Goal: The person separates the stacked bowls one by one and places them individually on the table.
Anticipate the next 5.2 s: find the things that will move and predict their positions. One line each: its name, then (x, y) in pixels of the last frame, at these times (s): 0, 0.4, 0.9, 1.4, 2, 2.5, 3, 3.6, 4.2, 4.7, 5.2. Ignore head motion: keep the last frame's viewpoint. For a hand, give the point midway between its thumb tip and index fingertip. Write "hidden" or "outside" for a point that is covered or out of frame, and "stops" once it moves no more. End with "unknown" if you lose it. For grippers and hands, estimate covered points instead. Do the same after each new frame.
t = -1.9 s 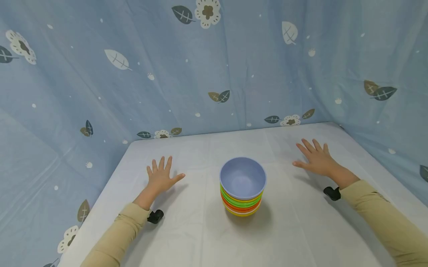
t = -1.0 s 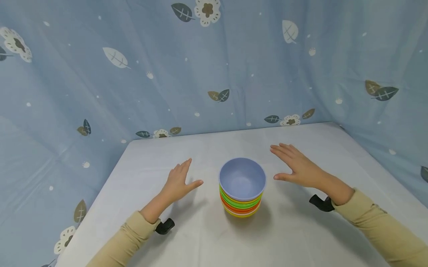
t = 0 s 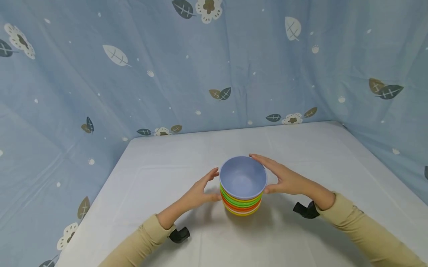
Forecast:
blue plastic bowl: (243, 177) (243, 177) (243, 177) (243, 177) (246, 174) (251, 165) (258, 154) (266, 145) (273, 141) (280, 136) (286, 134)
left hand: (219, 182) (227, 186) stops
right hand: (254, 175) (253, 177) (253, 179) (252, 180) (254, 176) (260, 167) (267, 156) (275, 147) (282, 143) (288, 138) (293, 135)

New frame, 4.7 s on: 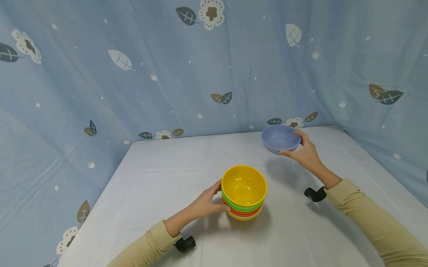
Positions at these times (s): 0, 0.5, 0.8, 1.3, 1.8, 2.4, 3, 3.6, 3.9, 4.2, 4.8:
blue plastic bowl: (281, 139) (286, 138) (291, 137) (297, 139) (301, 141) stops
right hand: (289, 141) (294, 139) (298, 139) (306, 139) unknown

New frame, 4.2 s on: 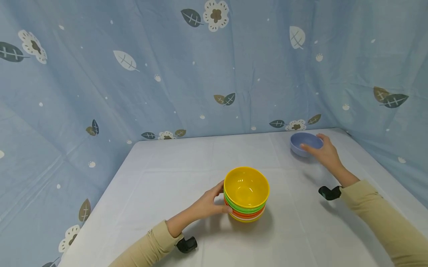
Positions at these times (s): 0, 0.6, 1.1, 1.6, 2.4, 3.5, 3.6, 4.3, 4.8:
yellow plastic bowl: (247, 188) (247, 188) (247, 188) (247, 188) (247, 188) (251, 175) (253, 172) (256, 156) (257, 147)
right hand: (312, 139) (292, 148) (271, 163) (257, 181) (252, 188) (259, 174) (259, 171) (263, 156) (263, 146)

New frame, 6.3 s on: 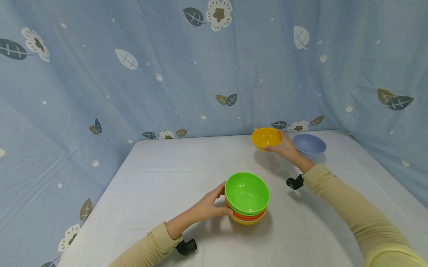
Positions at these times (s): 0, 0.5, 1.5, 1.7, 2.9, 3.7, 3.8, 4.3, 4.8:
right hand: (270, 138) (270, 140) (271, 146) (269, 146) (269, 147) (256, 178) (255, 182) (253, 191) (253, 194)

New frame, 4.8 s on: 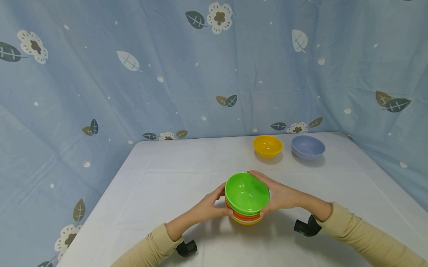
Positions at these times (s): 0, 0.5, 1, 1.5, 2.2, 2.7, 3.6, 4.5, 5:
green plastic bowl: (247, 193) (247, 193) (248, 191) (249, 180) (247, 166) (245, 157) (238, 150) (234, 147) (231, 148)
right hand: (253, 193) (253, 193) (254, 191) (256, 179) (253, 165) (250, 156) (243, 149) (235, 146) (233, 149)

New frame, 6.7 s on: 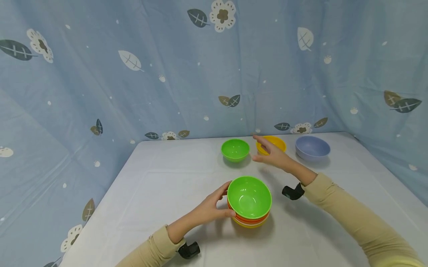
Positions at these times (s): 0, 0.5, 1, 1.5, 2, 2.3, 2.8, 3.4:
green plastic bowl: (249, 197) (249, 197) (249, 197) (249, 197) (249, 197) (248, 196) (242, 188) (228, 175)
left hand: (235, 197) (234, 195) (236, 196) (239, 198) (240, 198) (240, 197) (233, 189) (218, 176)
right hand: (252, 146) (256, 171) (257, 191) (257, 197) stops

